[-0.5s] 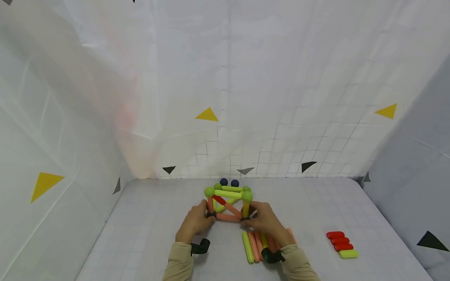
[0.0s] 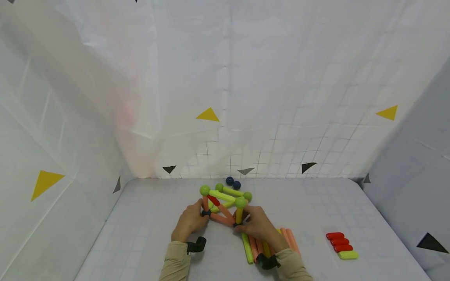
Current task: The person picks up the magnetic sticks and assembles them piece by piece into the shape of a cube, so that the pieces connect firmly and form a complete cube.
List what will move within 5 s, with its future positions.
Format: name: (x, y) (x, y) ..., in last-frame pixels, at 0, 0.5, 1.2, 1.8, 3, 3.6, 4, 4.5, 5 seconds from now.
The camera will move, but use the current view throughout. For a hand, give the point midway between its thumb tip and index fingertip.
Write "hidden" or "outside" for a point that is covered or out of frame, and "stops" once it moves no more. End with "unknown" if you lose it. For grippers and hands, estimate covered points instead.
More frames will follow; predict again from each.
long lime green magnetic stick: (247, 248) (247, 248) hidden hidden (250, 262) (244, 259) (244, 209) (236, 202) (228, 203)
left hand: (212, 214) (204, 203) (207, 201) (208, 198) (224, 203) stops
right hand: (239, 224) (225, 229) (218, 223) (221, 225) (246, 244) (240, 247) (255, 204) (250, 200) (241, 202)

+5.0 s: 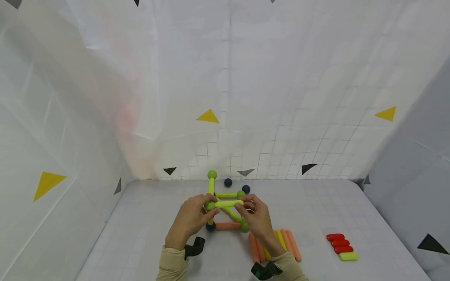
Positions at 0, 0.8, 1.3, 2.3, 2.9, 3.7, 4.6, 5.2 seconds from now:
dark blue magnetic ball: (246, 189) (246, 189) (245, 189) (250, 195) (246, 200) stops
long pink magnetic stick: (254, 249) (254, 249) (254, 249) (254, 249) (254, 249) (254, 249) (245, 237) (245, 215)
right hand: (241, 203) (260, 192) (250, 188) (254, 194) (250, 201) (253, 226) (247, 234) (250, 213)

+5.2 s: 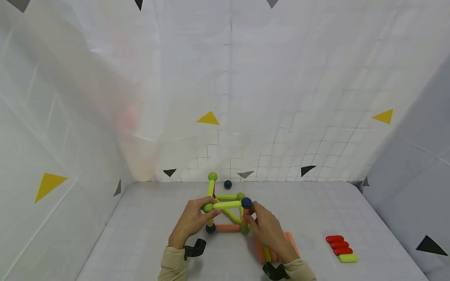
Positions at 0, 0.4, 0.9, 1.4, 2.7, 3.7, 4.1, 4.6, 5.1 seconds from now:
short red magnetic stick: (335, 239) (335, 239) (335, 239) (335, 239) (333, 240) (326, 221) (292, 205) (245, 214) (221, 216)
right hand: (250, 215) (249, 218) (249, 221) (260, 233) (335, 231) (329, 221) (298, 207) (251, 216) (227, 219)

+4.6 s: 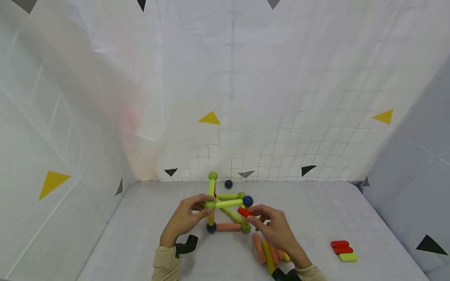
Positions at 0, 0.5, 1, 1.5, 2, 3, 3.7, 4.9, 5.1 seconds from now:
long pink magnetic stick: (247, 220) (247, 210) (248, 210) (247, 210) (247, 210) (247, 215) (247, 211) (247, 209) (247, 214)
long pink magnetic stick: (259, 249) hidden hidden hidden hidden (254, 247) (236, 227) (234, 220) (234, 220)
short red magnetic stick: (245, 212) (222, 215) (221, 212) stops
right hand: (252, 215) (228, 218) (225, 214) (225, 215) (230, 217) (258, 247) (238, 226) (236, 218) (250, 217)

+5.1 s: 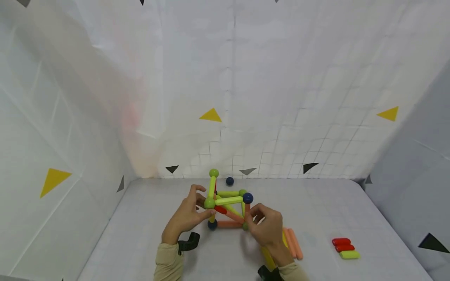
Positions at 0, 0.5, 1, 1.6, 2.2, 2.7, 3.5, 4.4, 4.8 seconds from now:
magnetic stick cube frame: (229, 203) (229, 203) (238, 201) stops
dark blue magnetic ball: (247, 198) (248, 198) (246, 209) (230, 212) (225, 211) (223, 211) stops
long lime green magnetic stick: (229, 201) (229, 201) (230, 198) (224, 195) (221, 191) stops
long pink magnetic stick: (247, 212) (247, 213) (242, 223) (227, 223) (226, 224) stops
long pink magnetic stick: (235, 218) (235, 218) (230, 217) (221, 215) hidden hidden hidden hidden hidden
short red magnetic stick: (220, 209) (221, 209) (221, 199) (219, 193) (218, 192) hidden hidden hidden hidden
long yellow magnetic stick: (269, 258) (269, 258) (269, 258) (269, 258) (269, 258) (269, 257) (259, 239) (244, 209) (242, 210)
left hand: (216, 202) (218, 224) (219, 206) (216, 193) (236, 212) (235, 214) stops
right hand: (251, 214) (249, 224) (243, 234) (229, 233) (228, 235) (260, 241) (264, 224) (255, 204) (260, 201)

